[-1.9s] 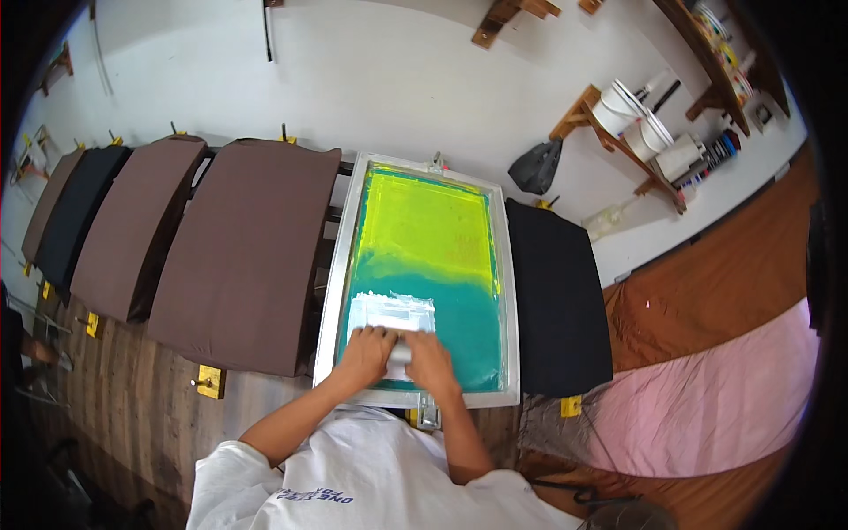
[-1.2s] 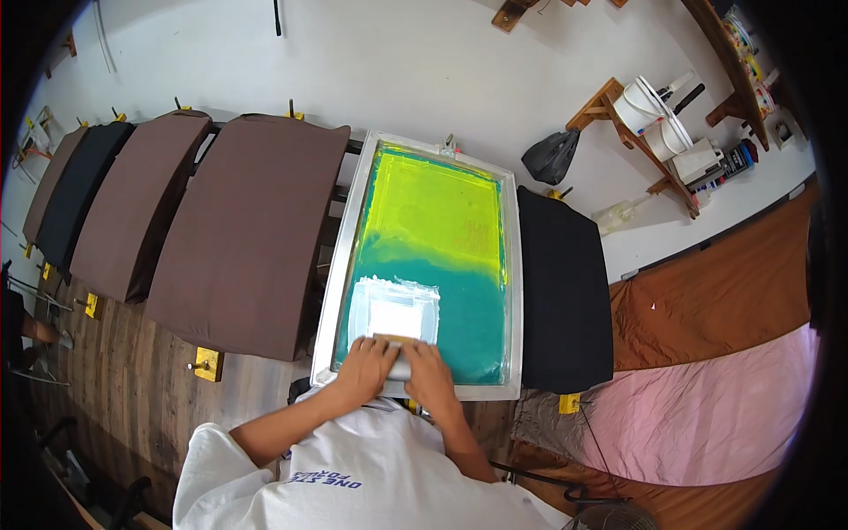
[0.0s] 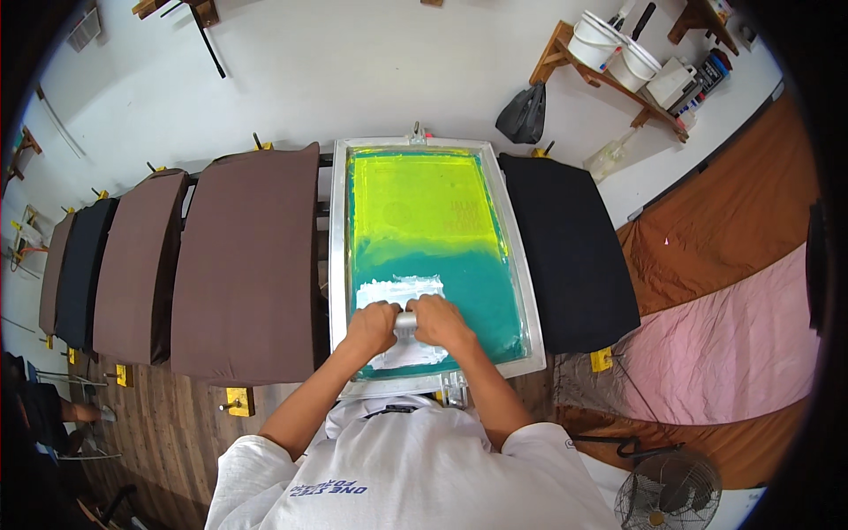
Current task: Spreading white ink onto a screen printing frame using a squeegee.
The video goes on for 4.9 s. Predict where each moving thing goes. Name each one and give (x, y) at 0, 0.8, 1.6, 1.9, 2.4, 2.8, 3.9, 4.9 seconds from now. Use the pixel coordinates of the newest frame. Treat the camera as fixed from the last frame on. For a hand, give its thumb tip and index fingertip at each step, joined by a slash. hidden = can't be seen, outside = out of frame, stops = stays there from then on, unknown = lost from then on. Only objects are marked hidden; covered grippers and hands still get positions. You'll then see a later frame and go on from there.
squeegee with aluminum handle: (405, 322) (413, 341) (418, 366) (409, 298) (412, 351) (415, 337) (409, 365) (399, 298)
left hand: (384, 330)/(395, 316) (393, 357)/(401, 334) (399, 382)/(409, 355) (388, 310)/(394, 297) (393, 359)/(403, 346) (391, 345)/(401, 333) (387, 377)/(404, 353) (381, 310)/(390, 298)
right hand: (422, 325)/(413, 315) (429, 346)/(416, 327) (436, 375)/(419, 354) (424, 307)/(412, 294) (428, 361)/(416, 343) (433, 342)/(420, 332) (425, 374)/(415, 352) (417, 307)/(409, 299)

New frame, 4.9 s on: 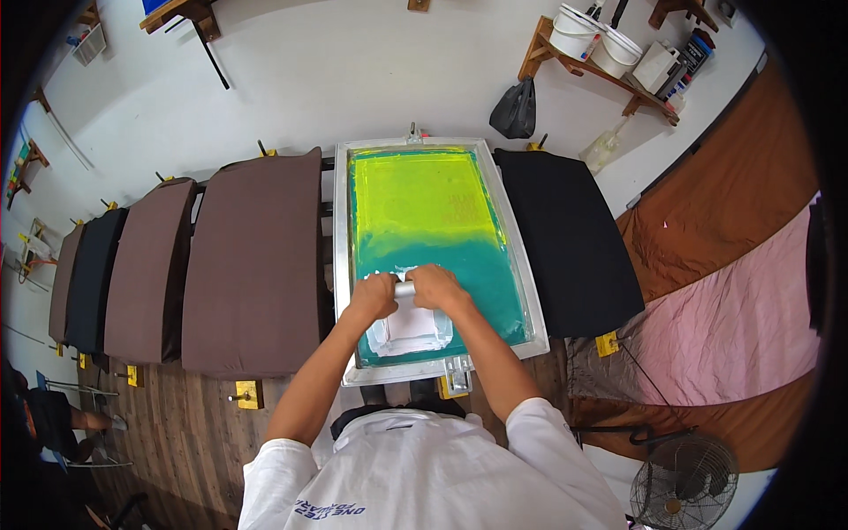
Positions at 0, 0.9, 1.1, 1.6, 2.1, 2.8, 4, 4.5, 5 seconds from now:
squeegee with aluminum handle: (404, 289) (414, 321) (411, 323) (411, 301) (412, 288) (411, 331) (415, 364) stops
left hand: (387, 302)/(395, 290) (393, 332)/(401, 320) (390, 330)/(405, 312) (391, 314)/(399, 303) (391, 297)/(396, 290) (393, 340)/(402, 325) (354, 344)/(332, 330) (330, 333)/(339, 350) (328, 331)/(336, 343)
right hand: (422, 296)/(413, 290) (431, 325)/(421, 316) (428, 328)/(415, 312) (430, 304)/(416, 294) (428, 297)/(415, 288) (430, 339)/(419, 327) (512, 341)/(519, 320) (537, 312)/(535, 323) (538, 308)/(534, 319)

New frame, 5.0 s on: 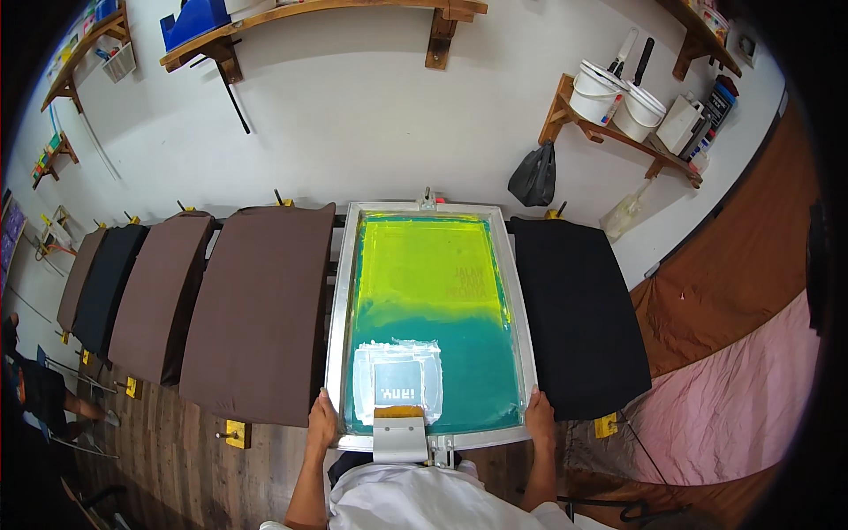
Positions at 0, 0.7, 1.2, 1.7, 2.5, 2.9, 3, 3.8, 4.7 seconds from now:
squeegee with aluminum handle: (400, 436) (400, 436) (400, 436) (400, 436) (400, 436) (400, 436) (400, 436) (262, 410) (261, 405)
aluminum screen printing frame with green and yellow mesh: (431, 317) (427, 312) (316, 297) (266, 313) (272, 308) (271, 311) (267, 311) (254, 310) (254, 310)
left hand: (321, 390)/(330, 401) (313, 385)/(324, 403) (201, 351)/(215, 370) (167, 352)/(184, 362) (185, 361)/(196, 376) (186, 362)/(196, 378) (193, 369)/(195, 376) (220, 403)/(227, 390) (216, 399)/(227, 383)
right hand: (537, 388)/(533, 397) (552, 384)/(541, 393) (439, 401)/(434, 408) (362, 397)/(366, 402) (360, 394)/(367, 411) (358, 394)/(369, 402) (346, 398)/(368, 395) (236, 415)/(234, 395) (239, 408)/(233, 387)

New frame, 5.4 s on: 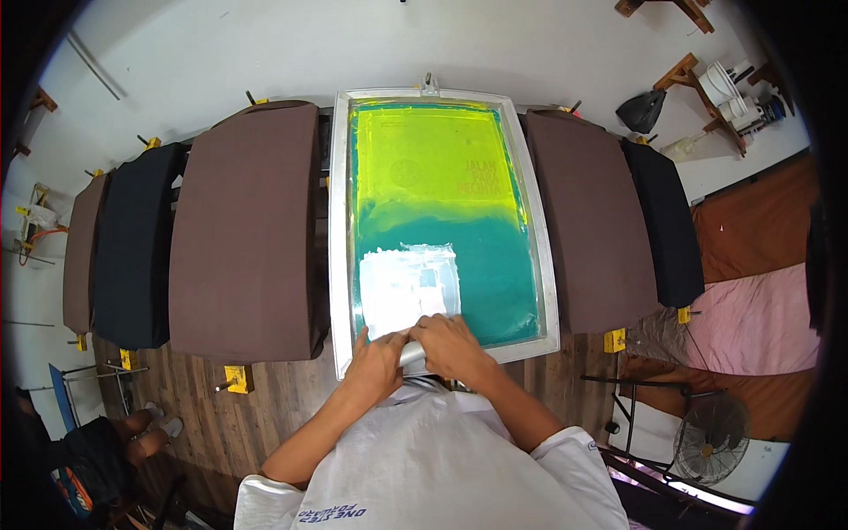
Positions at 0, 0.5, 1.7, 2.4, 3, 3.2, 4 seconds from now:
squeegee with aluminum handle: (412, 351) (432, 299) (422, 277) (421, 291) (424, 319) (427, 282) (417, 299)
left hand: (392, 370)/(404, 335) (409, 310)/(426, 288) (398, 292)/(417, 270) (396, 311)/(413, 285) (397, 337)/(412, 309) (401, 293)/(416, 275) (391, 315)/(408, 290)
right hand: (432, 351)/(416, 338) (450, 306)/(440, 290) (442, 287)/(431, 271) (440, 299)/(427, 285) (442, 328)/(427, 307) (444, 287)/(433, 270) (436, 313)/(423, 290)

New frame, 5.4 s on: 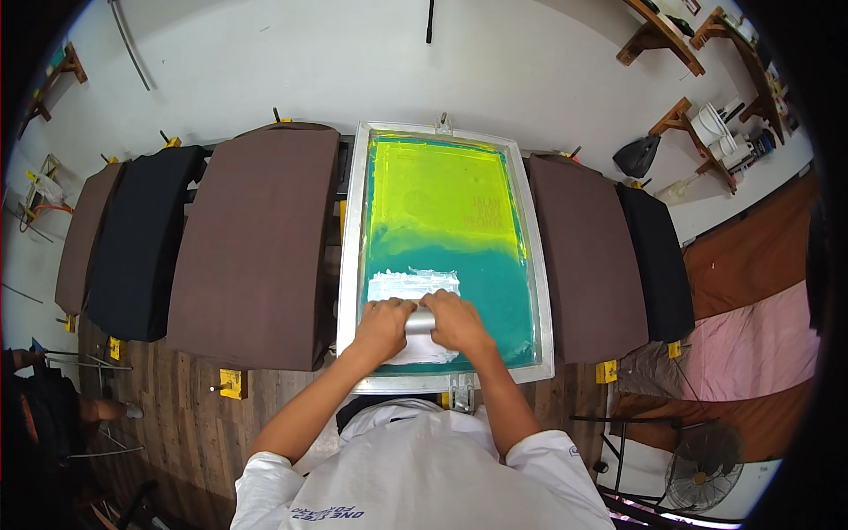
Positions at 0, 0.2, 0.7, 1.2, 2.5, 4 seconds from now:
squeegee with aluminum handle: (419, 321) (419, 358) (421, 308) (422, 369) (421, 367) (419, 354)
left hand: (397, 329)/(411, 306) (397, 376)/(411, 351) (400, 318)/(414, 299) (400, 383)/(414, 358) (400, 387)/(414, 360) (399, 366)/(410, 349)
right hand: (438, 326)/(426, 306) (439, 375)/(426, 348) (437, 314)/(428, 300) (442, 379)/(430, 354) (441, 389)/(426, 359) (442, 361)/(427, 345)

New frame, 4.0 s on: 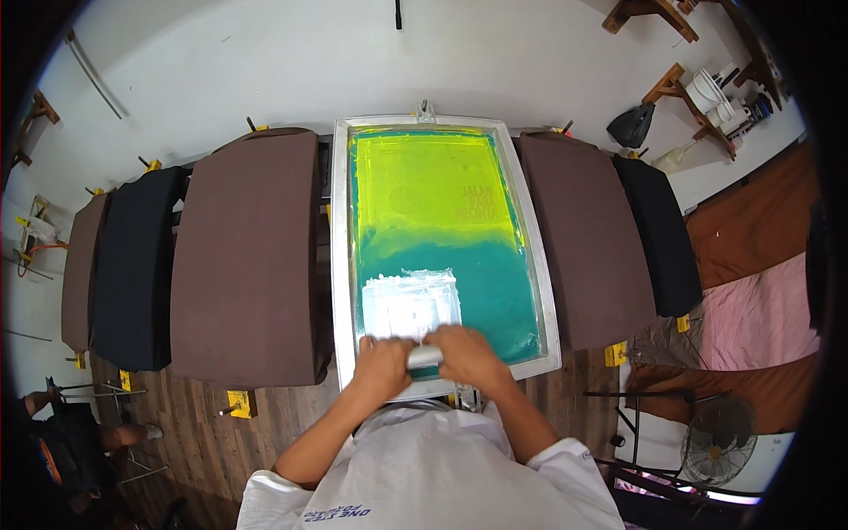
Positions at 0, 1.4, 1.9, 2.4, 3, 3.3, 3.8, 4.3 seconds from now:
left hand: (402, 370)/(413, 351) (398, 385)/(413, 360) (393, 359)/(409, 336) (405, 383)/(415, 362) (403, 383)/(412, 359) (399, 381)/(405, 357) stops
right hand: (447, 360)/(430, 346) (447, 377)/(429, 357) (439, 355)/(426, 333) (451, 382)/(447, 345) (474, 397)/(465, 407) (465, 401)/(462, 413) stops

